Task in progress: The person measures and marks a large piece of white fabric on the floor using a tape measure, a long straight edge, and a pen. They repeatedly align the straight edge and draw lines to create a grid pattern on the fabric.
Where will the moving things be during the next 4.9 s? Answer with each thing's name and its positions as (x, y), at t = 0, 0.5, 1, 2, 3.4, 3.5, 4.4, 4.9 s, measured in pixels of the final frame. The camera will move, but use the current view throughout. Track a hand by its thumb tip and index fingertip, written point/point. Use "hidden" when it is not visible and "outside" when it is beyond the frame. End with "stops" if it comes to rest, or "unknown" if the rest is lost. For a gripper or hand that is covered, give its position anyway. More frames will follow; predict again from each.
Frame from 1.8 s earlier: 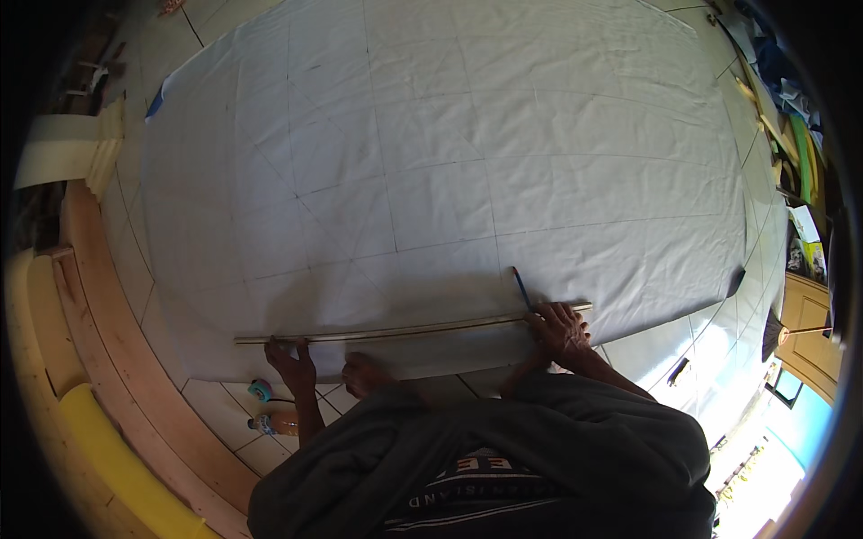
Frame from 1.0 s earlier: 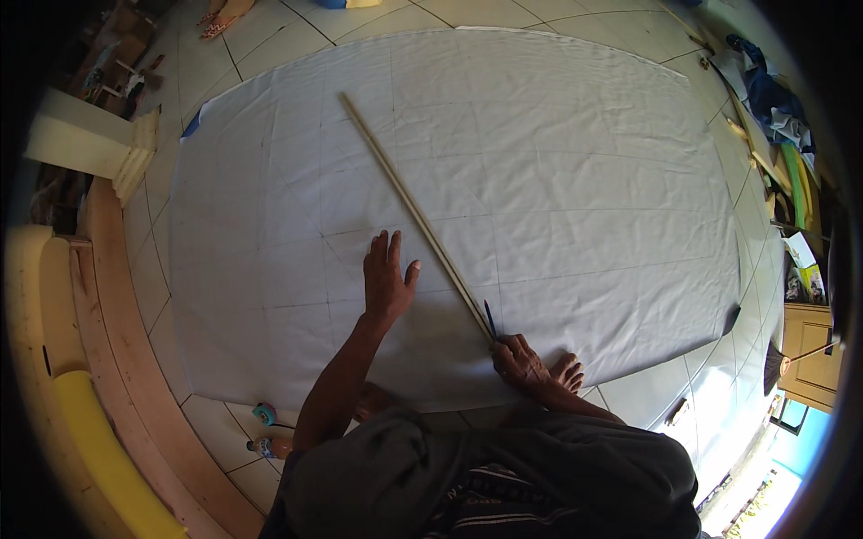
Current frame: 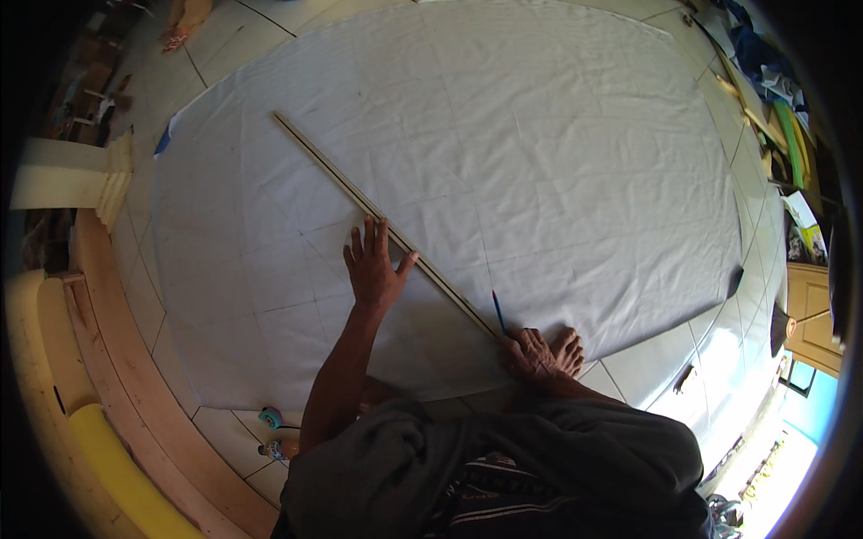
long metal straight edge: (398, 241) (402, 244) (400, 242) (401, 241) (361, 273) (370, 276) (434, 265) (438, 267)
blue pen: (499, 313) (507, 306) (409, 222) (400, 213) (487, 209) (488, 207) (483, 195) (484, 194)
left hand: (415, 254)/(381, 219) (414, 254)/(381, 219) (414, 255)/(381, 221) (414, 255)/(382, 222) (355, 288)/(346, 278) (367, 290)/(358, 279) (438, 285)/(426, 261) (443, 291)/(432, 268)
right hand: (504, 354)/(500, 334) (510, 350)/(509, 329) (425, 237)/(417, 224) (412, 227)/(403, 217) (495, 217)/(493, 211) (495, 216)/(496, 215) (482, 196)/(496, 197) (486, 194)/(497, 199)

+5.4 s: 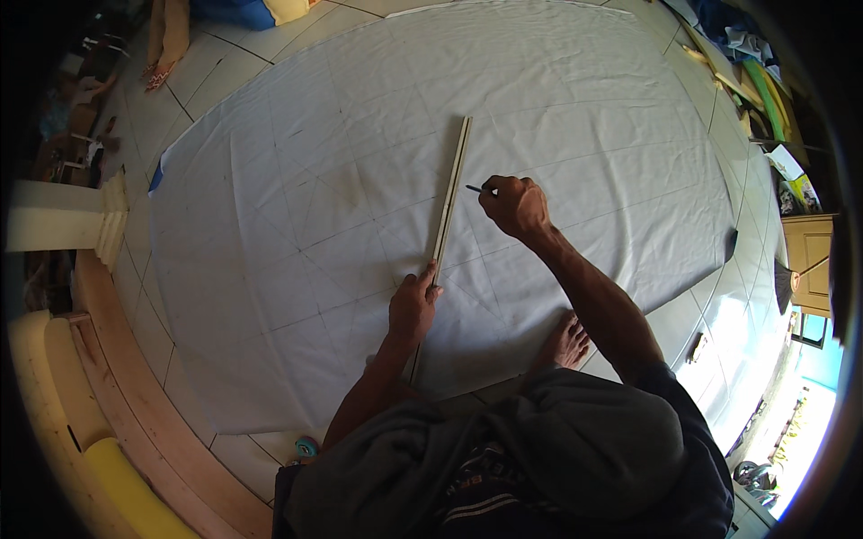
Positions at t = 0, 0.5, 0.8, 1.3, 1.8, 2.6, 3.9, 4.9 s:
long metal straight edge: (437, 259) (433, 250) (432, 249) (429, 253) (431, 264) (424, 146) (667, 209) (656, 215)
blue pen: (483, 191) (466, 215) (478, 208) (446, 310) (465, 274) (443, 282) hidden hidden
teal tape measure with yellow tape: (306, 446) (306, 446) (306, 446) (306, 446) (306, 446) (306, 446) (306, 446) (298, 419)
left hand: (439, 290)/(433, 260) (431, 287)/(435, 262) (427, 286)/(437, 261) (430, 283)/(436, 261) (440, 298)/(428, 272) (371, 156)/(358, 138) (275, 417)/(259, 419) (316, 416)/(294, 409)
right hand: (486, 194)/(490, 196) (468, 229)/(478, 231) (480, 214)/(483, 214) (445, 345)/(448, 338) (488, 273)/(486, 267) (438, 290)/(437, 283) (652, 294)/(663, 294) (579, 252)/(577, 244)

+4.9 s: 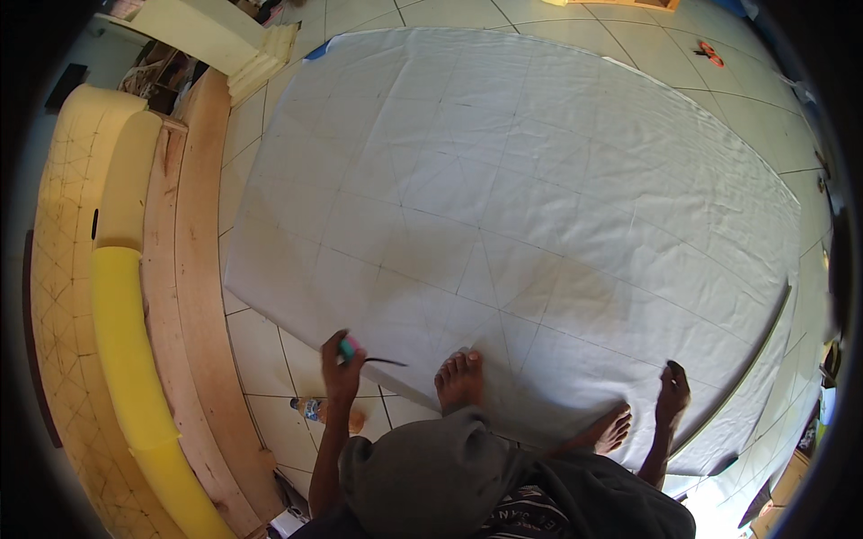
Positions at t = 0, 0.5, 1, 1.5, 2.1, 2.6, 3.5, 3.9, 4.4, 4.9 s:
blue pen: hidden (590, 422) (630, 392) (656, 368) (632, 358) (613, 397) (624, 429) (624, 426) (597, 399) (609, 406)
teal tape measure with yellow tape: (349, 350) (579, 379) (495, 326) (483, 299) (483, 302) (466, 342) (453, 349) (451, 348) (449, 347) (442, 345)
left hand: (366, 358)/(348, 338) (582, 390)/(612, 341) (499, 334)/(489, 325) (488, 306)/(467, 298) (490, 311)/(465, 304) (474, 349)/(453, 336) (452, 354)/(437, 343) (452, 352)/(435, 344) (450, 353)/(432, 338) (448, 353)/(430, 337)
right hand: (666, 369)/(668, 361) (587, 368)/(576, 368) (643, 374)/(640, 378) (647, 364)/(649, 368) (621, 351)/(626, 355) (599, 400)/(610, 402) (584, 401)/(592, 401) (580, 399)/(587, 398) (580, 400)/(586, 398) (617, 421)/(613, 415)

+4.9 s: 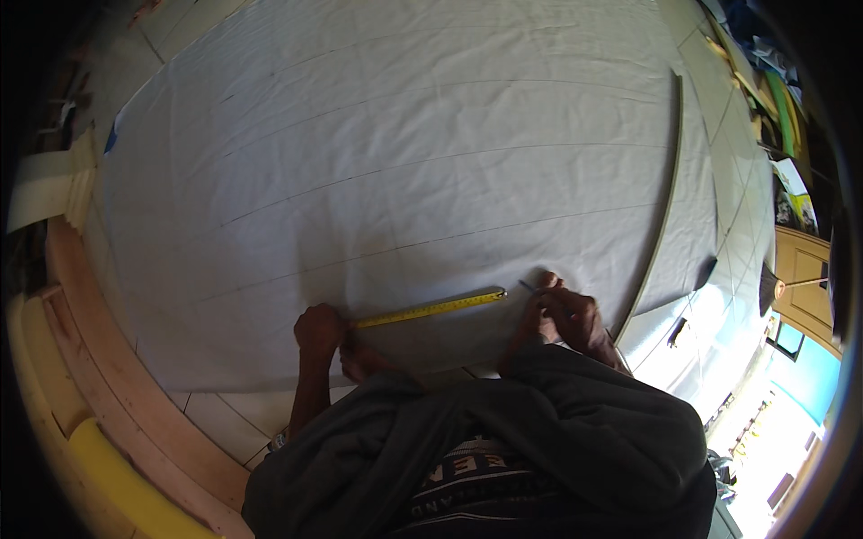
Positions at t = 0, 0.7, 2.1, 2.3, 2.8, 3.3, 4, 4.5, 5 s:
blue pen: (533, 290) (517, 309) (553, 252) (556, 252) (547, 251) (549, 203) (476, 34) (475, 35) (634, 157)
teal tape measure with yellow tape: (337, 326) (338, 326) (291, 75) (293, 72) (294, 70) (289, 75) (286, 74) (287, 75) (279, 119)
left hand: (353, 327)/(329, 323) (351, 328)/(326, 323) (311, 76)/(295, 83) (313, 73)/(294, 80) (311, 72)/(295, 78) (305, 76)/(287, 80) (299, 79)/(283, 82) (298, 79)/(282, 84) (290, 116)/(277, 132)
right hand: (550, 300)/(543, 296) (527, 318)/(523, 306) (554, 279)/(554, 259) (556, 276)/(558, 258) (549, 274)/(550, 257) (554, 227)/(556, 211) (469, 31)/(465, 30) (463, 31)/(460, 34) (630, 166)/(634, 148)

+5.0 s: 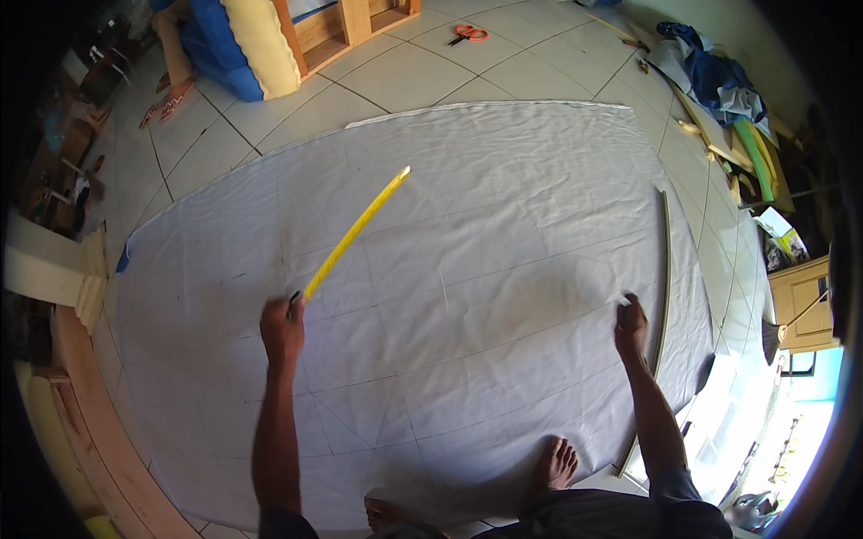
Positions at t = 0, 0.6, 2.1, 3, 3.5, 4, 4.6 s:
long metal straight edge: (662, 334) (608, 312) (481, 334) (484, 362) (490, 360) (488, 352) (487, 348)
blue pen: (627, 300) (600, 315) (499, 415) (538, 438) (516, 448) (511, 450) (516, 326)
teal tape measure with yellow tape: (293, 305) hidden (304, 449) stops
left hand: (302, 301)/(291, 314) (306, 415)/(286, 405) (463, 342)/(451, 297) (466, 341)/(452, 295) (469, 343)/(453, 296) (471, 346)/(455, 298) (475, 364)/(459, 300)
right hand: (624, 310)/(626, 291) (593, 326)/(598, 311) (481, 450)/(487, 433) (528, 471)/(531, 458) (506, 482)/(514, 466) (505, 481)/(509, 465) (510, 327)/(512, 315)

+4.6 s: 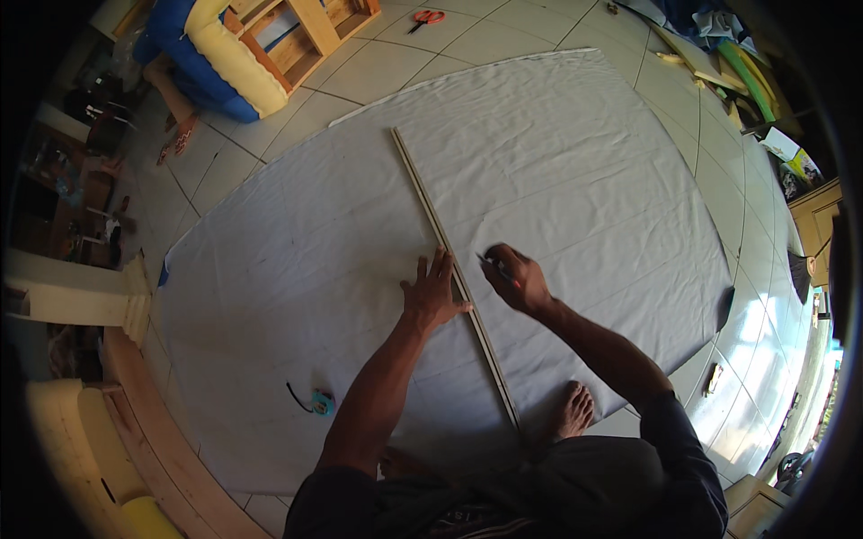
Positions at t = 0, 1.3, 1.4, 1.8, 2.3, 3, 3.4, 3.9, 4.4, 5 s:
long metal straight edge: (462, 286) (461, 286) (460, 284) (442, 249) (427, 217) (425, 212) (425, 205) (429, 202) (421, 210) (411, 248)
blue pen: (494, 265) (525, 390) (516, 389) (505, 382) (529, 372) (518, 348) (421, 131) (400, 124) (463, 203) (545, 327)
left hand: (470, 310)/(447, 252) (468, 307)/(444, 250) (468, 308)/(444, 251) (443, 260)/(421, 205) (424, 213)/(403, 164) (421, 210)/(398, 163) (427, 212)/(406, 163) (429, 210)/(408, 162) (420, 208)/(405, 178) (357, 344)/(339, 324)
right hand: (487, 267)/(488, 256) (530, 432)/(525, 412) (528, 430)/(518, 409) (507, 423)/(502, 402) (524, 413)/(521, 392) (522, 384)/(517, 354) (418, 138)/(420, 125) (391, 127)/(402, 123) (507, 378)/(524, 381) (496, 338)/(498, 320)

